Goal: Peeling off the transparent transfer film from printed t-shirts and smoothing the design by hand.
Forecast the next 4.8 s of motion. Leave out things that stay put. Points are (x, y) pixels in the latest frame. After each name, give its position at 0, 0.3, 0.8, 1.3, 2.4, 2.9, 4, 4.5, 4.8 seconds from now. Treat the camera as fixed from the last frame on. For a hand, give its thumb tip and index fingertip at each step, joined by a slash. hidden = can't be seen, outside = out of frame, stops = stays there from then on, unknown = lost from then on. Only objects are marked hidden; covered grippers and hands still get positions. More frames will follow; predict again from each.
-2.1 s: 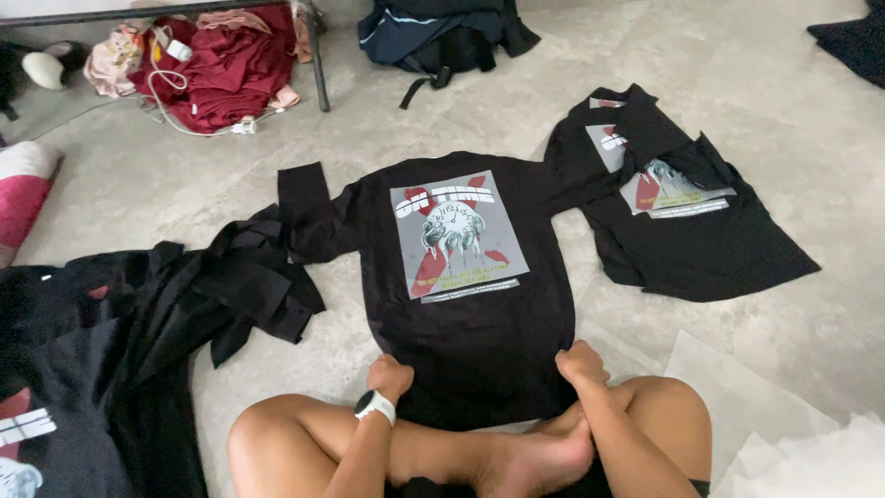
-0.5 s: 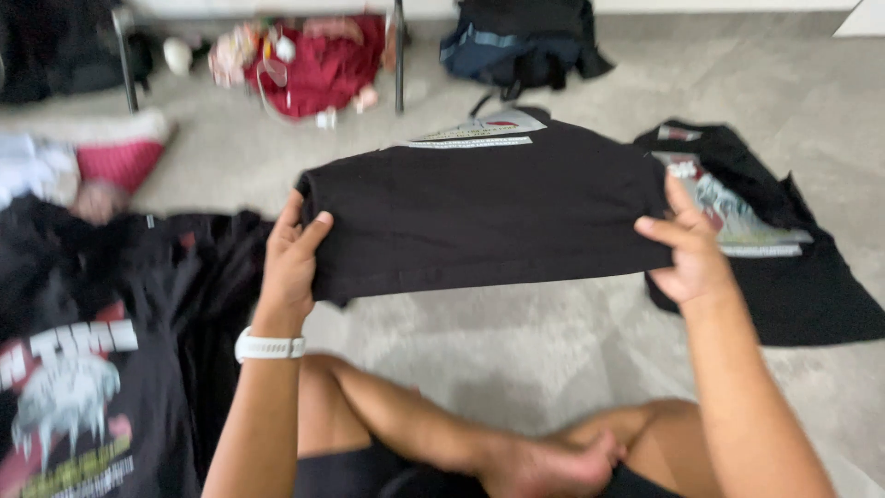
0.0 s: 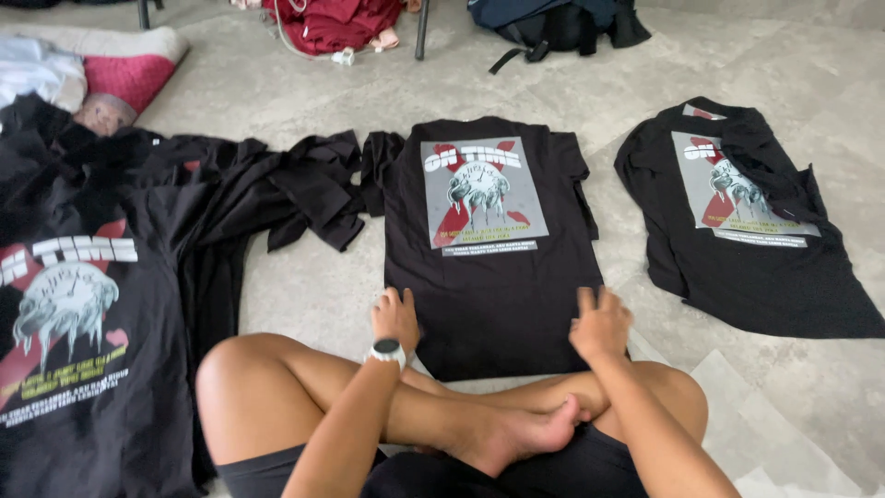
narrow transparent film strip: (489, 248) (489, 248) (489, 248) (485, 239) (502, 256) (522, 259) (550, 262) (565, 269) (578, 276)
left hand: (415, 309)/(411, 296) (439, 339)/(426, 322) (438, 286)/(438, 260) (441, 275)/(448, 261) (484, 301)/(486, 271) (517, 296)/(512, 271) (452, 266)/(445, 240) (469, 307)/(478, 279) (470, 310)/(475, 279)
right hand: (576, 326)/(584, 295) (553, 349)/(560, 323) (463, 303)/(457, 287) (459, 274)/(458, 273) (496, 300)/(487, 275) (517, 297)/(515, 269) (537, 306)/(521, 269) (557, 303)/(544, 268) (567, 313)/(561, 273)

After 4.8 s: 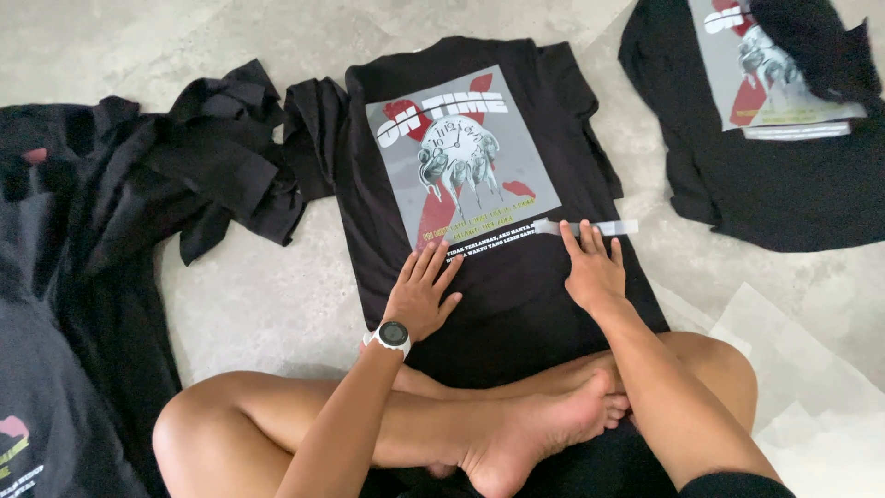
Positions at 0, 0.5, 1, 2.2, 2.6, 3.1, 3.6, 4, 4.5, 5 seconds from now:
narrow transparent film strip: (588, 228) (687, 272) stops
left hand: (462, 294)/(463, 254) (448, 312)/(435, 269) (451, 328)/(439, 283) (446, 338)/(426, 292) (446, 336)/(426, 292) (446, 334)/(429, 289) (457, 315)/(446, 272) (455, 305)/(451, 259) (454, 299)/(454, 254) (457, 290)/(457, 248)
right hand: (578, 273)/(566, 224) (639, 297)/(697, 285) (552, 311)/(565, 271) (440, 296)/(445, 288) (441, 298)/(445, 289) (447, 288)/(450, 286) (462, 280)/(461, 278) (473, 310)/(460, 276) (475, 282)/(464, 261) (474, 290)/(458, 249)

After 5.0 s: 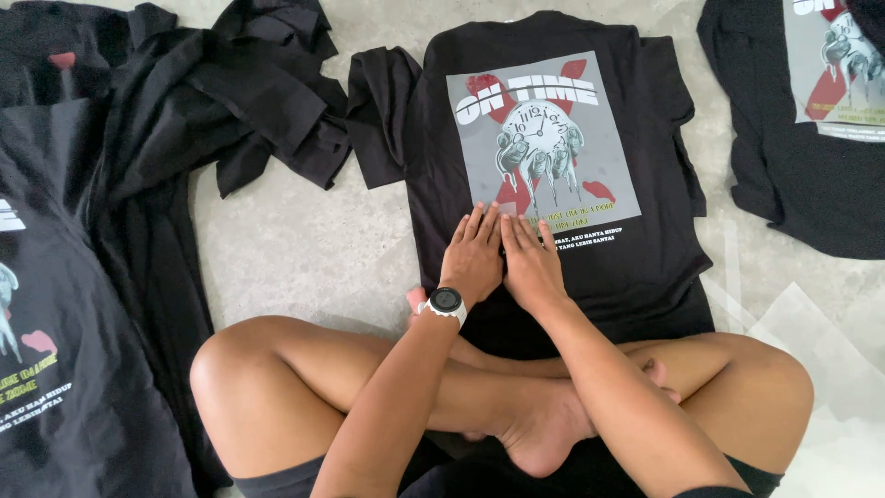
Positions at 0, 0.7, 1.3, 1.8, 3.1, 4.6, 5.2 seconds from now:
large transparent transfer film sheet: (542, 142) (540, 138) (540, 131) (536, 121) (563, 99) (575, 100) (591, 114)
left hand: (497, 258)/(502, 215) (498, 250)/(502, 208) (503, 231)/(511, 192) (503, 218)/(507, 175) (539, 144)/(549, 109) (505, 127)/(491, 89) (514, 131)/(499, 93)
right hand: (516, 261)/(504, 217) (519, 235)/(510, 198) (546, 215)/(526, 180) (497, 205)/(509, 168) (549, 142)/(555, 113) (524, 116)/(522, 91) (556, 111)/(570, 92)

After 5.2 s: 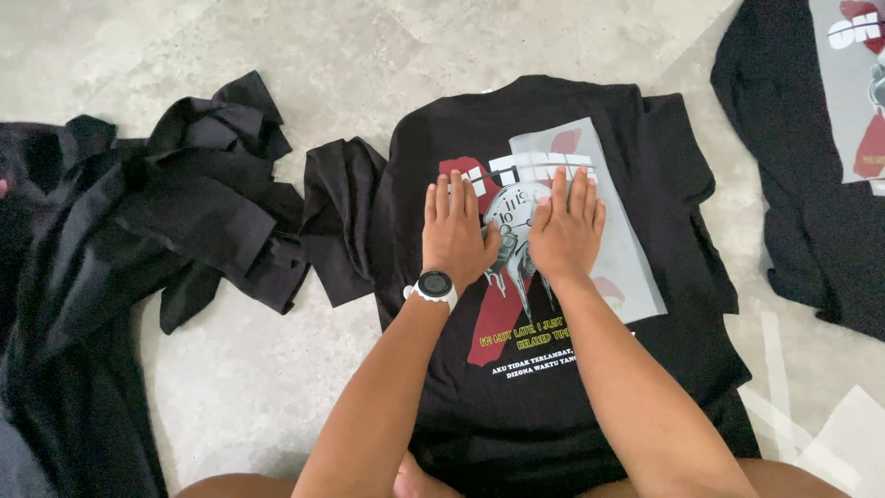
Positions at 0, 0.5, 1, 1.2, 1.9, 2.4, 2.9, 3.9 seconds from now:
large transparent transfer film sheet: (584, 221) (600, 231) (619, 234) (657, 239) (675, 262) (708, 294) (711, 326) outside
left hand: (496, 224)/(477, 181) (540, 250)/(521, 194) (544, 258)/(543, 206) (550, 268)/(544, 207) (552, 278)/(541, 217) (532, 381)/(511, 329) (524, 392)/(507, 345) (497, 461)/(465, 418)
right hand: (545, 199)/(560, 172) (578, 202)/(607, 182) (560, 217)/(574, 174) (583, 224)/(599, 182) (605, 234)/(622, 200) (648, 255)/(677, 221) (690, 290)/(726, 265) (745, 417)/(774, 413)

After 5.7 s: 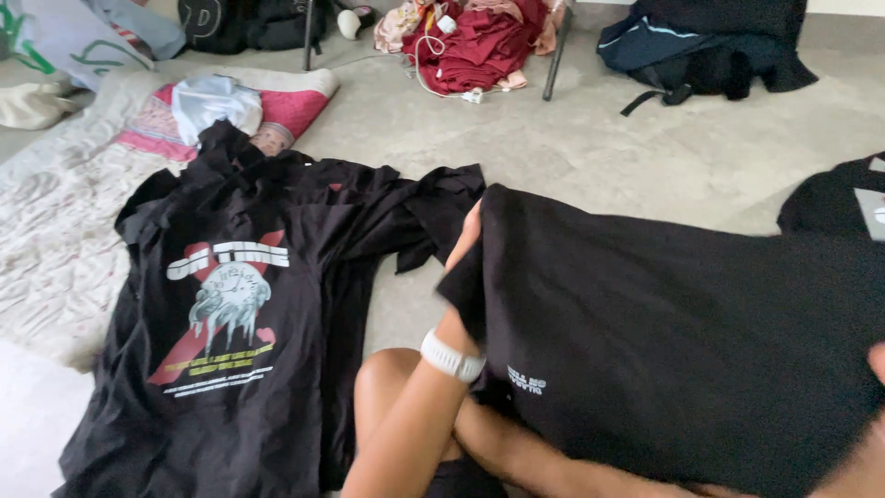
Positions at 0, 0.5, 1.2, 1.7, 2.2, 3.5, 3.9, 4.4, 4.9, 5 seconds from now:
black printed t-shirt: (664, 339) (350, 129) (333, 292) stops
black printed t-shirt: (841, 208) (841, 208) (841, 208) (841, 208) outside (841, 269) (702, 292) (653, 324) stops
left hand: (472, 237)/(482, 201) (47, 55)/outside unknown
right hand: (855, 333)/outside (471, 203)/(543, 57) (372, 487)/(374, 453) (732, 411)/(751, 383) (856, 369)/(883, 378) (882, 334)/(869, 335) (629, 359)/(619, 354) (643, 417)/(679, 373) (635, 410)/(650, 385) (623, 383)/(627, 363)

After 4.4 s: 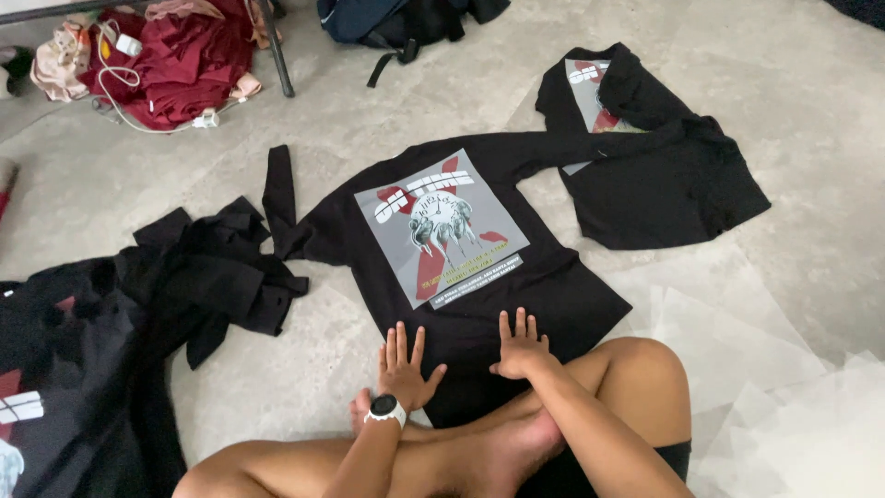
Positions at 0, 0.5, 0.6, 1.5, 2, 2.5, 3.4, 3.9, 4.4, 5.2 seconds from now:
narrow transparent film strip: (477, 281) (477, 281) (477, 281) (495, 300) (499, 302) (495, 302) (507, 301) (508, 295) (524, 295) (554, 287)
left hand: (445, 365)/(419, 328) (449, 393)/(426, 357) (441, 372)/(421, 345) (434, 320)/(403, 295) (436, 321)/(401, 295) (436, 325)/(413, 296) (469, 348)/(468, 317) stops
right hand: (492, 370)/(504, 314) (481, 371)/(487, 338) (461, 354)/(460, 332) (453, 325)/(455, 318) (475, 312)/(477, 309) (472, 315)/(465, 308) (498, 310)/(496, 301) (500, 330)/(490, 301) (512, 338)/(495, 292) (529, 327)/(531, 282)

